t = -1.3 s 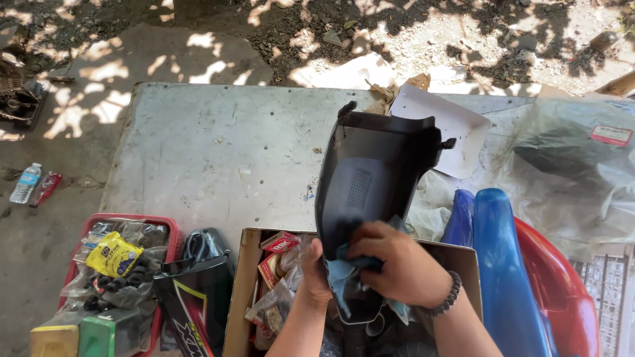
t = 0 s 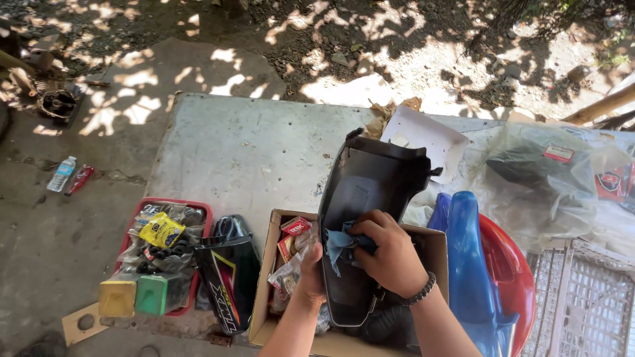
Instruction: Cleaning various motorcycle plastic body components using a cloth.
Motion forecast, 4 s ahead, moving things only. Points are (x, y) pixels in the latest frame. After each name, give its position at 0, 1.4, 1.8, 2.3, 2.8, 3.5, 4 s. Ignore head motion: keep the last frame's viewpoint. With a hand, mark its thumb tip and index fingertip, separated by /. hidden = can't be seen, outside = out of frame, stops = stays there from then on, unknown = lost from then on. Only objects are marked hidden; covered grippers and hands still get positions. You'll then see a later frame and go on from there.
black plastic motorcycle cover: (367, 213) (370, 232) (347, 253) (364, 230) (373, 234) (385, 232) (355, 217)
blue-grey cleaning cloth: (345, 244) (363, 248) (337, 251) (332, 269) (362, 235) (362, 230) (323, 295)
left hand: (319, 247)/(349, 234) (324, 259)/(359, 247) (302, 277)/(335, 258) (315, 252)/(340, 247) (335, 258)/(365, 244) (343, 245)/(375, 246) (302, 242)/(331, 233)
right hand: (361, 253)/(352, 233) (388, 245)/(379, 229) (364, 244)/(346, 228) (336, 267)/(321, 247) (388, 232)/(384, 219) (383, 238)/(382, 219) (316, 299)/(307, 287)

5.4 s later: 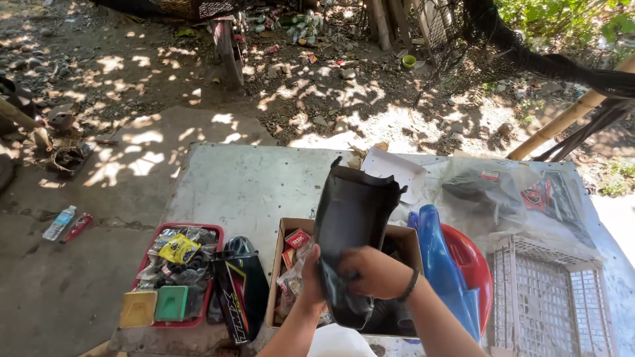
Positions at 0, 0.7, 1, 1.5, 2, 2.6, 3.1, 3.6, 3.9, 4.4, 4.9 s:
black plastic motorcycle cover: (351, 238) (350, 251) (342, 255) (337, 269) (336, 272) (330, 273) (331, 266) (334, 273) stops
blue-grey cleaning cloth: (339, 283) (339, 279) (336, 279) (352, 268) (373, 280) (370, 289) (363, 277) (428, 289) (466, 290) (459, 284) (452, 278)
metallic blue motorcycle fender: (446, 278) (446, 278) (446, 278) (446, 278) (446, 278) (446, 278) (446, 278) (446, 278) (446, 278) (502, 230) (508, 228)
left hand: (315, 248)/(341, 243) (321, 260)/(338, 264) (321, 263)/(334, 267) (349, 291)/(329, 258) (351, 303)/(323, 264) (348, 305)/(319, 265) (345, 291)/(334, 263) (409, 299)/(402, 273) (450, 303)/(442, 285) (449, 291)/(423, 273) (447, 292)/(424, 276)
right hand: (354, 288)/(344, 282) (336, 286)/(331, 273) (332, 283)/(327, 269) (335, 280)/(334, 272) (360, 291)/(362, 280) (367, 289)/(370, 283) (360, 281)/(364, 274) (425, 290)/(430, 287) (464, 294)/(467, 291) (462, 288)/(461, 283) (456, 284)/(459, 285)

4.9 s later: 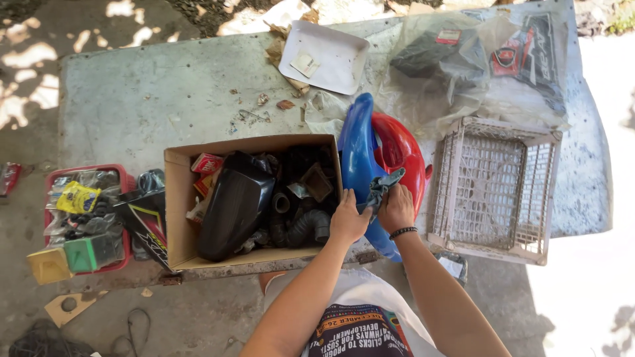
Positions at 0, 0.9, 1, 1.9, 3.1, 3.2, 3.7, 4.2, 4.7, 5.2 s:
blue-grey cleaning cloth: (382, 189) (379, 181) (379, 177) (388, 168) (335, 152) (333, 152) (315, 152) (248, 179) (279, 181) (270, 195)
metallic blue motorcycle fender: (363, 169) (364, 173) (365, 169) (373, 158) (271, 161) (268, 160) (259, 131) (242, 119) (252, 124) (215, 126)
left hand: (368, 208)/(350, 191) (377, 216)/(350, 200) (378, 216)/(350, 202) (376, 207)/(352, 196) (240, 178)/(237, 167) (238, 179)/(234, 167) (239, 171)/(228, 152) (220, 187)/(228, 153) (234, 219)/(233, 154) (201, 192)/(225, 163)
right hand: (385, 195)/(389, 196) (382, 178)/(387, 181) (382, 173)/(386, 179) (389, 154)/(392, 161) (333, 132)/(325, 137) (334, 132)/(325, 135) (336, 146)/(333, 132) (261, 184)/(253, 159) (281, 170)/(280, 170) (270, 193)/(288, 166)

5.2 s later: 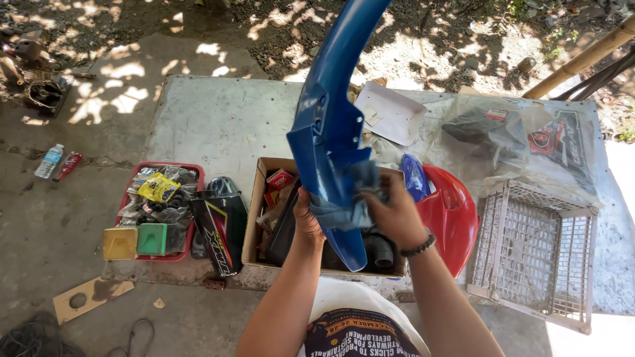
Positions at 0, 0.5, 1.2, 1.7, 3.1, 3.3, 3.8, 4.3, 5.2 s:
blue-grey cleaning cloth: (352, 198) (353, 201) (347, 203) (363, 198) (360, 191) (325, 193) (321, 190) (340, 192) (354, 185)
metallic blue motorcycle fender: (327, 134) (332, 121) (213, 134) (217, 147) (188, 239) (169, 233) (137, 253) (180, 223) (211, 198)
left hand: (298, 185)/(323, 165) (283, 179)/(316, 165) (327, 193)/(359, 179) (270, 205)/(293, 187) (289, 197)/(308, 162) (297, 196)/(314, 158) (294, 201)/(307, 154) (317, 186)/(333, 148) (344, 189)/(366, 164)
right hand: (356, 194)/(371, 177) (357, 206)/(358, 195) (342, 203)/(352, 185) (356, 180)/(365, 180) (336, 183)/(355, 153) (319, 165)/(323, 159) (309, 171)/(314, 154) (343, 161)/(343, 149) (353, 157)/(358, 152)

